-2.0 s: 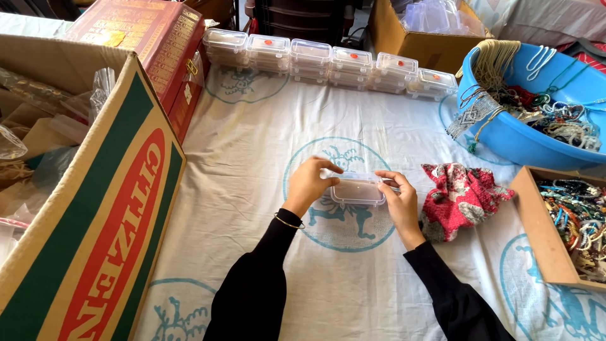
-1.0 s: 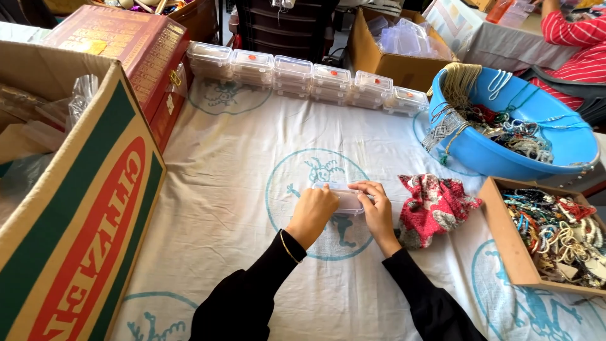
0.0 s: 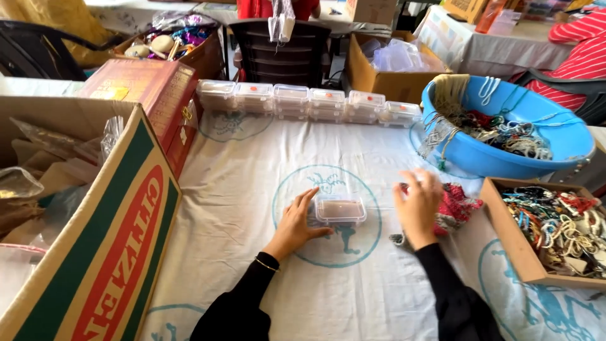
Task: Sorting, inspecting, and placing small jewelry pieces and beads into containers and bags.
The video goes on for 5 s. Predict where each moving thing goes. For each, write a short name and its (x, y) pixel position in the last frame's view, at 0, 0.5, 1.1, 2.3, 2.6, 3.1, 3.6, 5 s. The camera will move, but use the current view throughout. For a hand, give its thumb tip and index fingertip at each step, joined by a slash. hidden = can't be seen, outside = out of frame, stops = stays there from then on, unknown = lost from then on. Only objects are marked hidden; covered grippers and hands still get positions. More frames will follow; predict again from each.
small clear plastic box: (340, 210) (339, 208) (337, 210) (337, 209) (336, 209) (338, 209) (338, 209) (327, 203)
red floral cloth: (451, 208) (399, 206) (385, 217) (392, 198) (392, 198) (392, 198) (392, 198) (362, 213)
right hand: (393, 186)/(400, 175) (397, 195)/(391, 189) (387, 193)/(383, 192) (361, 214)/(389, 201) (344, 223)/(343, 191) (352, 231)/(342, 206) (352, 230)/(342, 205) (331, 217)/(329, 200)

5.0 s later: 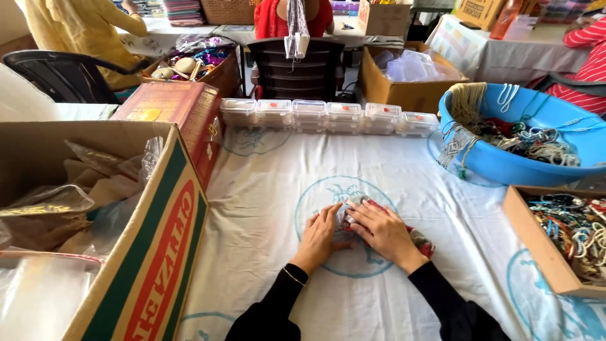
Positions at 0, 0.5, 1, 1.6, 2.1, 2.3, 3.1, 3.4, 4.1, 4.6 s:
red floral cloth: (388, 224) (386, 229) (378, 222) (394, 224) (382, 215) (376, 222) (378, 225) (380, 228) (386, 232) (389, 229)
left hand: (356, 239)/(338, 201) (352, 225)/(328, 211) (367, 230)/(344, 196) (349, 237)/(342, 207) (354, 241)/(339, 205) (344, 241)/(328, 197) (349, 241)/(325, 192) (356, 245)/(323, 192) (356, 244)/(326, 193) (353, 241)/(325, 193)
right hand: (354, 227)/(351, 211) (359, 220)/(354, 207) (360, 222)/(353, 209) (346, 232)/(347, 206) (352, 227)/(345, 205) (342, 242)/(334, 219) (348, 245)/(343, 215) (357, 223)/(354, 199) (363, 227)/(369, 198) (344, 236)/(343, 210)

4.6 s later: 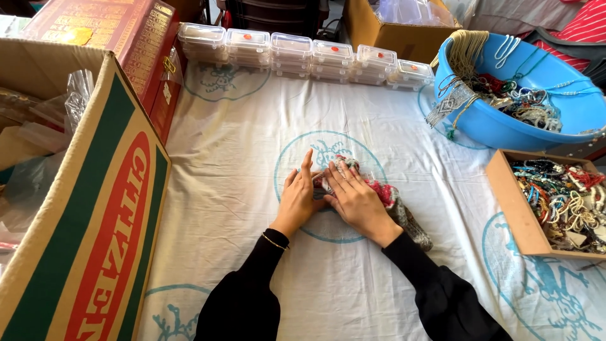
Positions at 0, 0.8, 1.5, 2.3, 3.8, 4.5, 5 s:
small clear plastic box: (331, 183) (334, 182) (349, 185) (326, 184) (344, 177) stops
red floral cloth: (382, 196) (383, 191) (399, 221) (392, 204) (451, 182) stops
left hand: (334, 203)/(309, 151) (335, 205)/(308, 151) (335, 206)/(308, 152) (327, 198)/(323, 165) stops
right hand: (327, 199)/(328, 171) (326, 196)/(337, 156) (370, 227)/(359, 213) (330, 201)/(332, 175) (378, 82)/(390, 76) (398, 92)/(408, 69) (401, 95)/(409, 70)

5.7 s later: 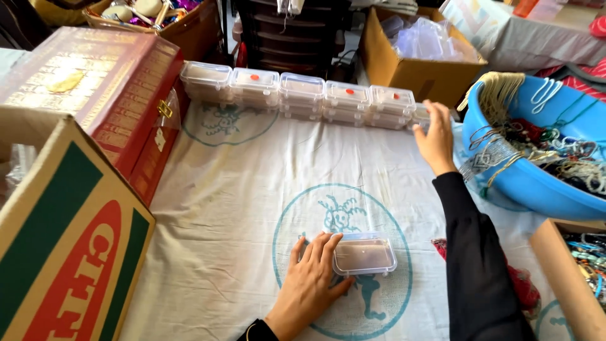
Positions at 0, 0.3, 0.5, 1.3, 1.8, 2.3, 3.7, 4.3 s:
small clear plastic box: (364, 256) (358, 253) (339, 259) (429, 107) (431, 110) (423, 115) stops
left hand: (352, 279)/(337, 232) (347, 279)/(333, 235) (339, 271)/(328, 238) (336, 265)/(319, 231) (337, 266)/(323, 231) (341, 265)/(329, 233) (336, 275)/(327, 247) (333, 270)/(321, 241)
right hand: (417, 128)/(428, 103) (354, 249)/(350, 218) (343, 284)/(332, 253) (423, 115)/(423, 108) (425, 120)/(423, 110) (391, 123)/(396, 120) unknown

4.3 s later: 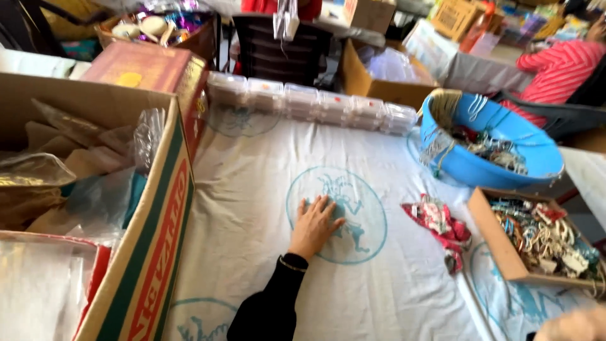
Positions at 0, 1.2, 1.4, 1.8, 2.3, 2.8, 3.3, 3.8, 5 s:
left hand: (344, 218)/(333, 200) (360, 235)/(355, 207) (361, 239)/(358, 212) (361, 240)/(359, 214) (361, 241)/(358, 215) (361, 242)/(358, 217) (360, 242)/(358, 218) (357, 240)/(355, 215) (356, 240)/(354, 212)
right hand: outside/(574, 213) (546, 218)/(545, 214) (525, 227)/(527, 221) (577, 253)/(576, 244) (565, 226)/(559, 223) (557, 258)/(552, 251) (577, 267)/(576, 261) (569, 228)/(572, 223) (561, 248)/(550, 241)

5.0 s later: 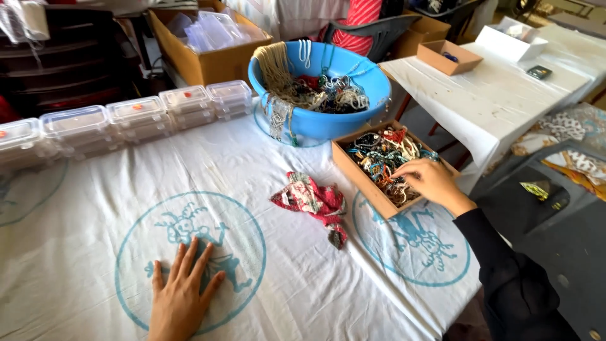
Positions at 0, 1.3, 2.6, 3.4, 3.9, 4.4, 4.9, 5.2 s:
left hand: (222, 275)/(208, 243) (181, 255)/(170, 265) (180, 253)/(143, 238) (181, 250)/(170, 250) (170, 251)/(160, 243) (179, 255)/(175, 253) (186, 255)/(178, 246) (185, 257)/(177, 248)
right hand: (401, 175)/(392, 171) (404, 162)/(411, 161) (391, 157)/(387, 156) (354, 155)/(353, 147) (383, 171)/(383, 165) (351, 141)/(350, 140) (359, 158)/(357, 152) (351, 153)/(349, 149)

